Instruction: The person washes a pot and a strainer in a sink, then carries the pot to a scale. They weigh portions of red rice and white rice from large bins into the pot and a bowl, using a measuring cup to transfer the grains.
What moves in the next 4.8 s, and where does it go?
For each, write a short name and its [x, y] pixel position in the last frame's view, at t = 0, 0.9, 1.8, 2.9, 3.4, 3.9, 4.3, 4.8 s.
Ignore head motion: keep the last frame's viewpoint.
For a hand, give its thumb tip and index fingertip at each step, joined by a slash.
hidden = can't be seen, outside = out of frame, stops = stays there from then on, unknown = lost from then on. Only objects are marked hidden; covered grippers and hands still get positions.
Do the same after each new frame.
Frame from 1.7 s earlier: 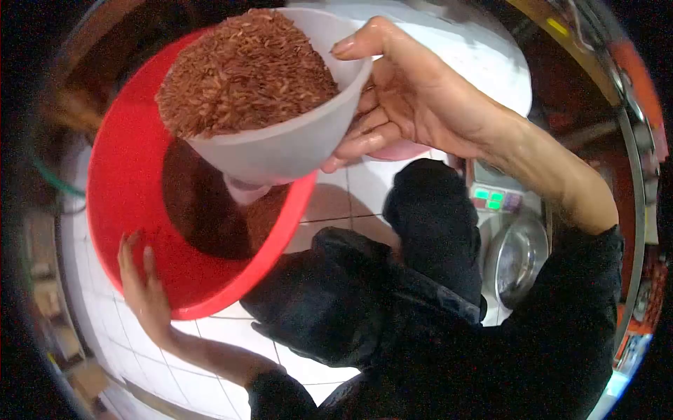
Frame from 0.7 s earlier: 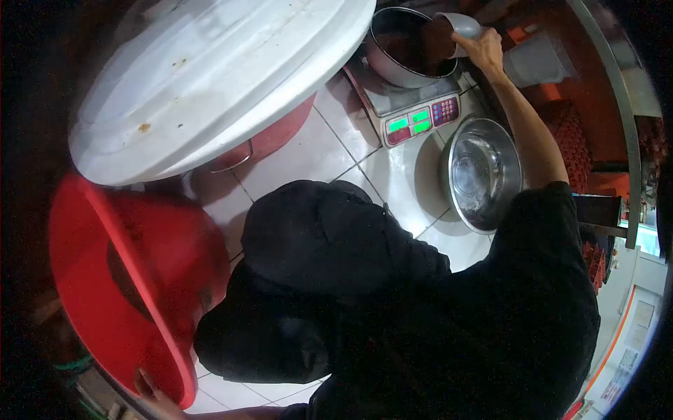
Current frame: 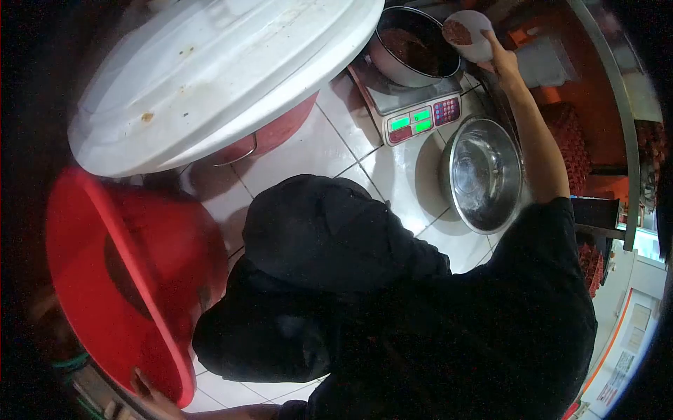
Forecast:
translucent plastic measuring cup: [468, 36] [77, 331] outside [118, 159] [71, 98] outside [440, 155] [324, 196]
large white bin lid: [219, 68] [219, 68] [174, 57] [121, 280] [123, 290] [87, 245] [82, 254] [82, 254]
red bin of red rice: [128, 281] [137, 306] [109, 317] hidden hidden [133, 236] [139, 230] [139, 230]
left hand: [136, 373]/[132, 371] [156, 415]/[149, 411] [109, 161]/[123, 142] [167, 405]/[160, 413] [184, 390]/[172, 371] [125, 327]/[116, 320] [317, 240]/[307, 194] [310, 193]/[314, 172]
right hand: [484, 35]/[484, 47] [100, 316]/[63, 322] outside [133, 179]/[144, 74] [49, 119]/[96, 36] unknown

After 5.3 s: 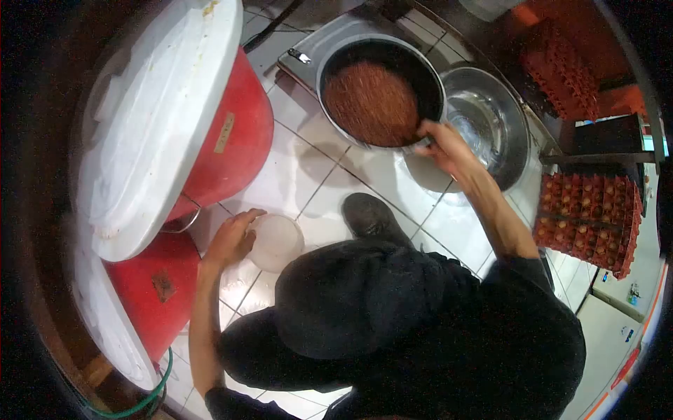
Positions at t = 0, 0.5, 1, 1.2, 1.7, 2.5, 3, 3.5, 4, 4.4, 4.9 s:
translucent plastic measuring cup: [274, 243] [301, 208] [287, 214] [282, 219] [284, 220] [284, 221] [287, 218] [305, 198] [325, 176] [347, 150] [348, 137]
metal pot with dark interior: [381, 92] [467, 234] [477, 237] [477, 237] [477, 237] [477, 237] [477, 237] [477, 237] [477, 237] [477, 237] hidden
large stainless steel bowl: [482, 126] [482, 126] [482, 125] [474, 103] [365, 44] [356, 46] stops
large white bin lid: [158, 126] [158, 126] [158, 126] [158, 126] [158, 126] [158, 126] [158, 126] [158, 126] [158, 126] [140, 127] [109, 121]
left hand: [253, 235]/[261, 216] [281, 189]/[296, 176] [263, 199]/[277, 185] [258, 204]/[272, 189] [263, 208]/[276, 193] [261, 208]/[271, 191] [264, 207]/[274, 189] [280, 191]/[280, 168] [295, 178]/[283, 152] [197, 163]/[173, 128] [82, 260]/[67, 238]
right hand: [421, 130]/[417, 121] [494, 248]/[493, 234] [502, 181]/[505, 171] [504, 163]/[508, 154] [422, 70]/[431, 65] [427, 89]/[426, 72] [430, 89]/[427, 73] [388, 173]/[370, 147] [357, 177]/[342, 133] [375, 153]/[358, 132] [381, 138]/[356, 120]

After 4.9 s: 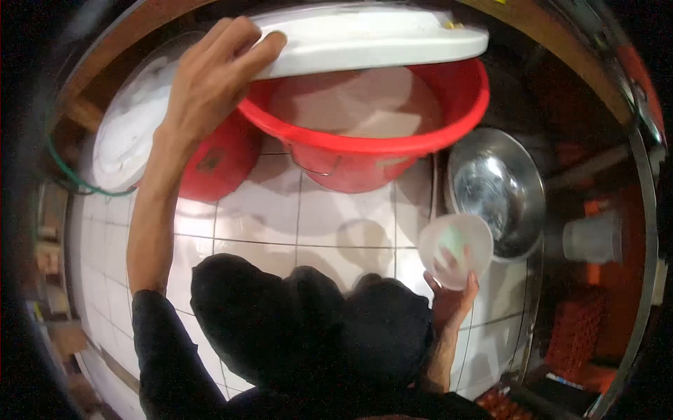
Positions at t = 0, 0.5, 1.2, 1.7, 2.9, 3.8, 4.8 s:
translucent plastic measuring cup: [455, 250] [497, 218] [390, 45] [300, 95] [540, 130] [541, 174] [323, 103]
large white bin lid: [357, 40] [160, 105] [162, 96] [170, 101] stops
red bin of white rice: [363, 115] [363, 115] [363, 115] [363, 115] [357, 116] [354, 133] [348, 123]
left hand: [242, 59]/[275, 35] [101, 176]/[109, 149] [147, 167]/[137, 145] [283, 27]/[282, 18] [315, 52]/[301, 38] [296, 55]/[293, 39] [285, 50]/[290, 35]
right hand: [476, 271]/[465, 246] [518, 264]/[513, 229] [394, 57]/[390, 41] [310, 86]/[321, 87] [574, 129]/[554, 132] [537, 182]/[556, 185] [340, 96]/[355, 100]

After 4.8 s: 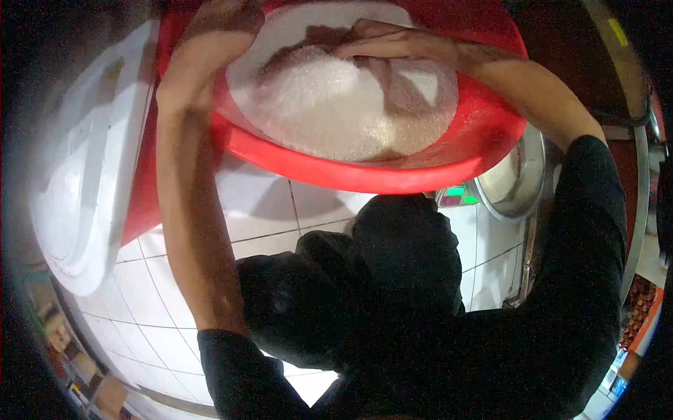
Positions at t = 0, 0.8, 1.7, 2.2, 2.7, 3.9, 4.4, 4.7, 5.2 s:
translucent plastic measuring cup: [310, 68] [484, 58] [506, 158] [540, 151] [420, 47] [513, 59] [537, 132] [516, 148] [567, 127]
red bin of white rice: [347, 89] [354, 83] [345, 105] [349, 107] [358, 93] [357, 83] [355, 85] [356, 93] [351, 102]
left hand: [250, 7]/outside [239, 16]/outside [258, 7]/outside [262, 8]/outside [282, 13]/outside [281, 11]/outside outside [296, 5]/outside outside
right hand: [338, 59]/[351, 58] [548, 34]/[503, 37] [504, 169]/[525, 146] [543, 170]/[548, 162] [454, 22]/[448, 16] [577, 63]/[534, 54] [552, 143]/[554, 144] [515, 158]/[537, 135] [568, 142]/[583, 134]

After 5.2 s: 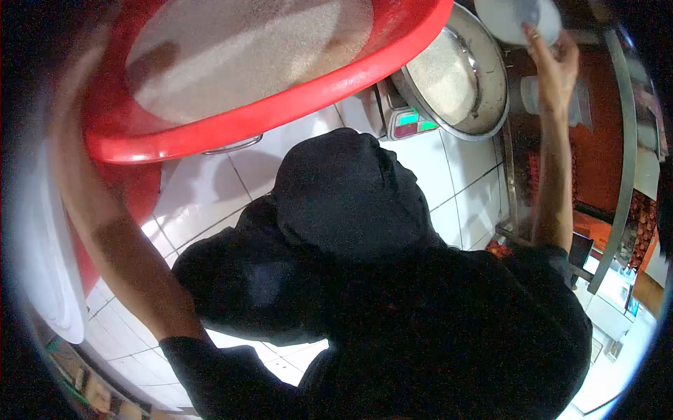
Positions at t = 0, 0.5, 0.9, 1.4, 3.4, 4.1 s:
translucent plastic measuring cup: [518, 18] [353, 6] [210, 59] outside hidden [189, 42]
red bin of white rice: [254, 58] [239, 49] [231, 52] [250, 43] [247, 56] [246, 45]
left hand: [117, 10]/outside [123, 1]/[97, 17] outside/[102, 14] [118, 0]/outside [123, 25]/outside outside
right hand: [523, 33]/[542, 26] [214, 16]/outside [203, 35]/[216, 35] outside [230, 15]/outside outside/[209, 9]

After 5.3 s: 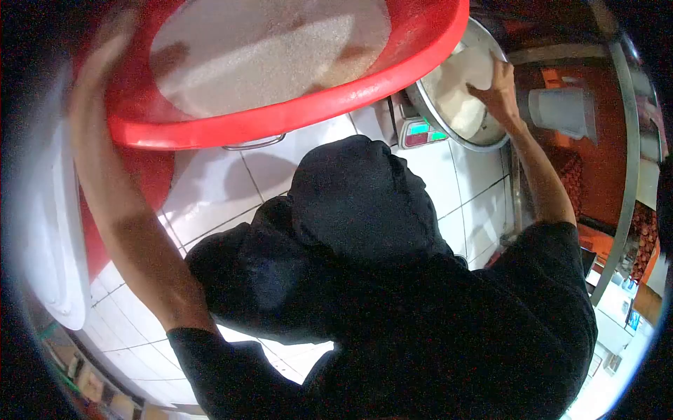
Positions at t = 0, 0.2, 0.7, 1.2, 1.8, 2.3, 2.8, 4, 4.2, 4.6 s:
translucent plastic measuring cup: [471, 69] [475, 75] [534, 31] [424, 1] [246, 26] outside [522, 73] outside outside [228, 16]
red bin of white rice: [273, 55] [276, 57] [272, 58] [270, 58] [264, 46] [265, 43] [272, 52] [253, 32] stops
left hand: [145, 8]/outside outside/[116, 2] [143, 9]/outside [141, 24]/outside outside outside [135, 10]/outside unknown
right hand: [472, 85]/[494, 51] [476, 97]/[475, 61] [549, 48]/[552, 43] [263, 19]/outside outside outside [536, 89]/[548, 88] [575, 10]/outside outside outside

